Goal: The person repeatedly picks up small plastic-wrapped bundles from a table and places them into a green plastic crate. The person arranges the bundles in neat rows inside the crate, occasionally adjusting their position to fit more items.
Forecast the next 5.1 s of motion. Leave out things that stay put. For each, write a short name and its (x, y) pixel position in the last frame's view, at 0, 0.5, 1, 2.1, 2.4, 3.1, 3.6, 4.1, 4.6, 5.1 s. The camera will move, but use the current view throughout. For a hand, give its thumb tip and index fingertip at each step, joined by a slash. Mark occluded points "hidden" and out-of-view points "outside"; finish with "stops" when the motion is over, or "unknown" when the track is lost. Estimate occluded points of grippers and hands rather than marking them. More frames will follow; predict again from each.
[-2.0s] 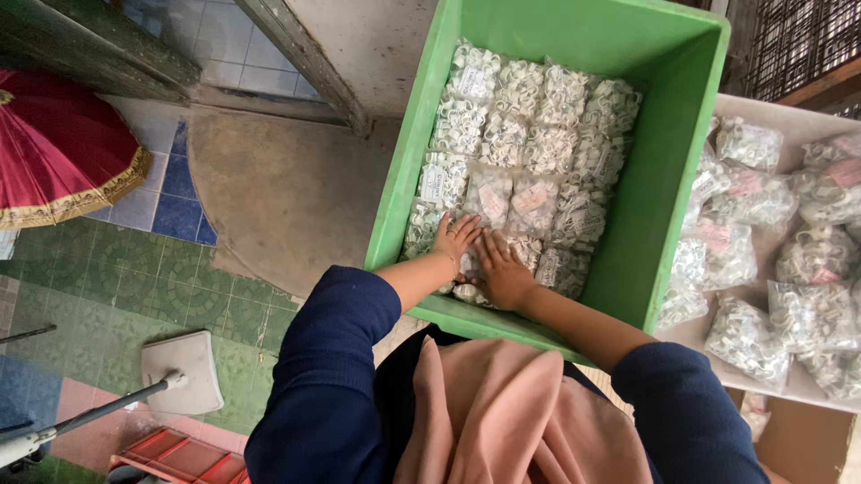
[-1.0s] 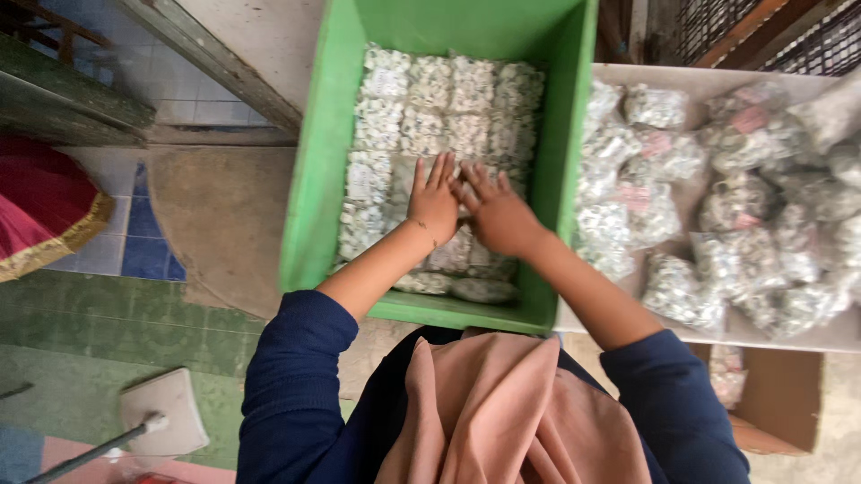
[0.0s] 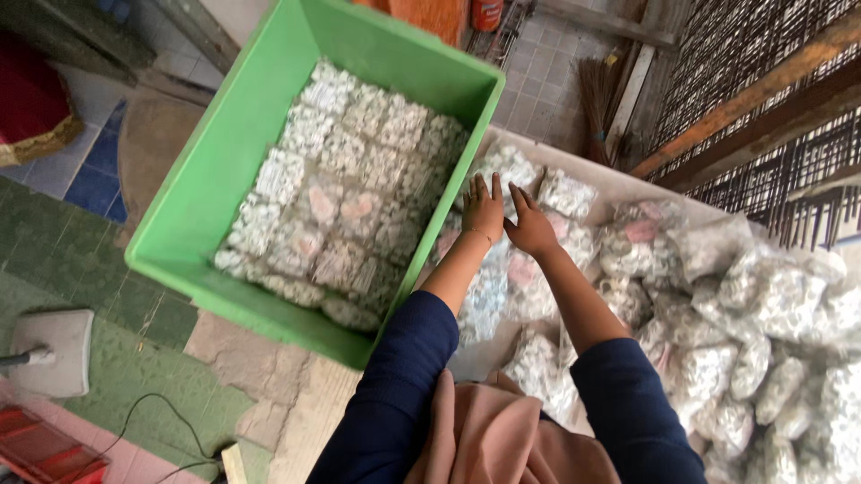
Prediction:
large pink-labelled bag of white clips: (506, 168) (510, 161) (545, 226) (579, 314) (607, 355) (612, 443) outside outside outside (615, 478)
left hand: (492, 223)/(496, 172) (518, 190)/(495, 161) (530, 249)/(539, 203) (600, 366)/(594, 318) (621, 413)/(635, 363) outside/(656, 478) outside outside outside outside
right hand: (497, 218)/(506, 180) (496, 188)/(509, 139) (541, 238)/(556, 200) (621, 374)/(659, 366) (610, 414)/(654, 392) outside outside outside outside outside

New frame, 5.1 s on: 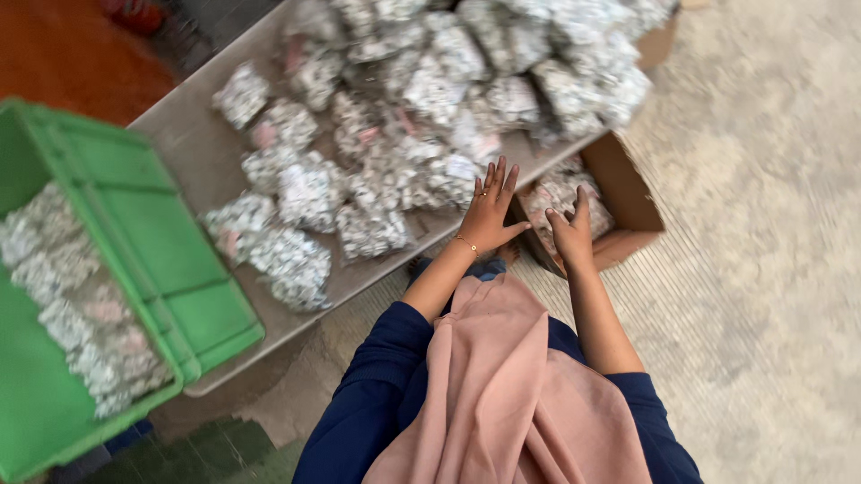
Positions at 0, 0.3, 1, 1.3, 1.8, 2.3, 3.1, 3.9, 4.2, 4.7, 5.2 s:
small white-labelled bag of white clips: (309, 191) (309, 191) (306, 184) (286, 193) (244, 194) (150, 251) (142, 333) (168, 322) (168, 320) (159, 333) (159, 333)
left hand: (540, 228)/(527, 157) (386, 212)/(331, 175) (275, 205)/(255, 200) (242, 221)/(230, 202) (188, 222)/(192, 214) (92, 286)/(97, 282) (137, 381)/(90, 330) (172, 362)/(144, 319) (175, 358)/(149, 317) (146, 343)/(140, 313) (182, 247)/(108, 205)
right hand: (547, 211)/(583, 187) (391, 208)/(400, 173) (263, 214)/(301, 190) (233, 225)/(242, 194) (211, 224)/(216, 189) (128, 273)/(86, 248) (127, 380)/(110, 326) (170, 365)/(152, 340) (173, 361)/(156, 338) (158, 352)/(140, 334) (186, 239)/(126, 225)

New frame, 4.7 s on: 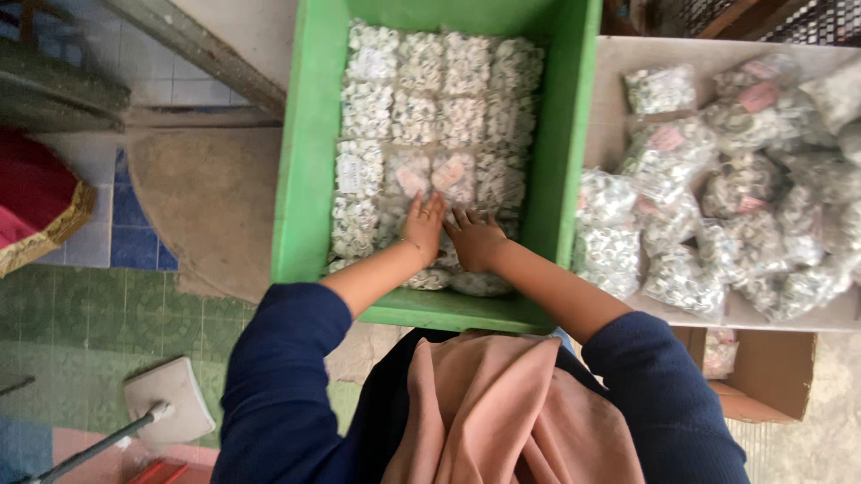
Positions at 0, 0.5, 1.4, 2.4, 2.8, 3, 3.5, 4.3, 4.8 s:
small white-labelled bag of white clips: (659, 177) (665, 171) (675, 160) (772, 177) (716, 184) (652, 191) (503, 208) (500, 224) (503, 226)
left hand: (439, 237)/(451, 207) (626, 198)/(647, 126) (701, 178)/(664, 144) (807, 198)/(772, 181) (725, 219)/(710, 180) (676, 209)/(659, 172) (520, 256)/(493, 171) (468, 236)/(497, 208) (484, 245)/(504, 211)
right hand: (464, 258)/(443, 226) (651, 198)/(646, 155) (689, 175)/(712, 137) (792, 175)/(786, 179) (724, 199)/(736, 175) (700, 171)/(682, 179) (503, 245)/(505, 187) (501, 268)/(498, 244) (470, 280)/(472, 246)

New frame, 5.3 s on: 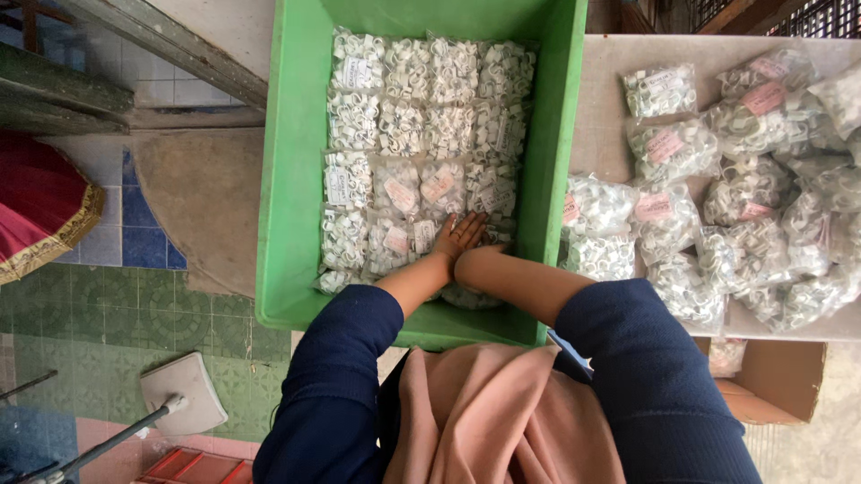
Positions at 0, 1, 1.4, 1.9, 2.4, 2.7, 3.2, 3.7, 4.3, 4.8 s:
small white-labelled bag of white clips: (492, 238) (476, 265) stops
pink-labelled bag of white clips: (674, 149) (674, 149) (669, 150) (679, 159) (696, 235) (687, 282) (699, 374) (793, 380) (759, 356) (740, 355)
left hand: (473, 258)/(490, 227) (723, 176)/(714, 132) (713, 153)/(684, 124) (750, 168)/(713, 146) (787, 267)/(760, 237) (784, 341)/(748, 296) outside/(802, 440) outside outside outside
right hand: (455, 258)/(451, 243) (706, 172)/(699, 177) (699, 150)/(691, 172) (747, 144)/(750, 136) (760, 258)/(774, 253) (770, 332)/(770, 321) (828, 442)/(821, 456) outside outside outside

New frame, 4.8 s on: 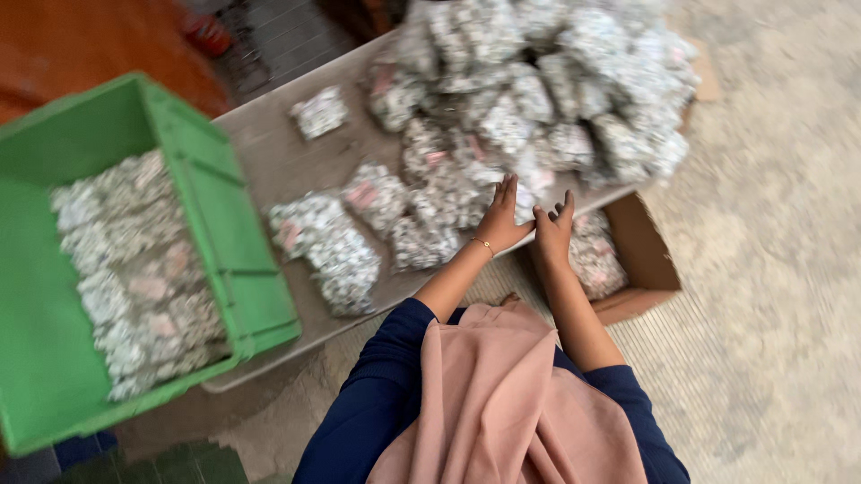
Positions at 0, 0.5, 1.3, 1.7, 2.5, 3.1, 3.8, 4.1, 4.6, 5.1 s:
pink-labelled bag of white clips: (304, 223) (304, 223) (321, 199) (377, 167) (550, 219) (620, 292) (598, 261) (596, 263) (586, 269) (586, 269)
left hand: (544, 222)/(521, 166) (295, 223)/(251, 230) (271, 196)/(265, 211) (330, 172)/(302, 160) (560, 215)/(543, 191) (666, 291)/(657, 255) (636, 266)/(634, 221) (619, 274)/(613, 230) (552, 234)/(553, 192) (400, 213)/(388, 167)
right hand: (534, 204)/(573, 187) (290, 226)/(294, 193) (279, 213)/(309, 184) (324, 183)/(341, 168) (554, 225)/(614, 191) (656, 286)/(724, 287) (637, 249)/(662, 260) (622, 254)/(653, 253) (553, 210)/(580, 199) (381, 186)/(380, 168)

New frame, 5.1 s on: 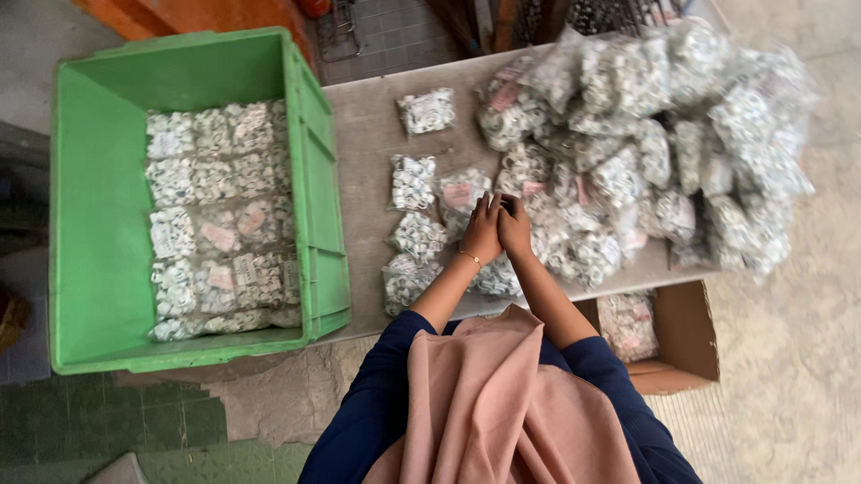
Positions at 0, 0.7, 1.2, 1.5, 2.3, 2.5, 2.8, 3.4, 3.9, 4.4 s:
pink-labelled bag of white clips: (463, 196) (468, 189) (497, 184) (572, 210) (719, 354) (714, 335) (652, 295) (638, 297) (636, 328) (636, 328)
left hand: (502, 232)/(506, 185) (462, 179)/(450, 175) (486, 164)/(481, 153) (601, 232)/(588, 193) (808, 406)/(795, 340) (805, 384)/(791, 318) (710, 346)/(731, 286) (669, 345)/(707, 302) (541, 298)/(571, 262) (471, 289)/(480, 240)
right hand: (496, 201)/(497, 182) (460, 182)/(488, 154) (502, 164)/(520, 156) (588, 214)/(617, 203) (782, 376)/outside (784, 358)/outside (716, 324)/(780, 333) (668, 324)/(705, 319) (530, 291)/(552, 280) (485, 270)/(514, 256)

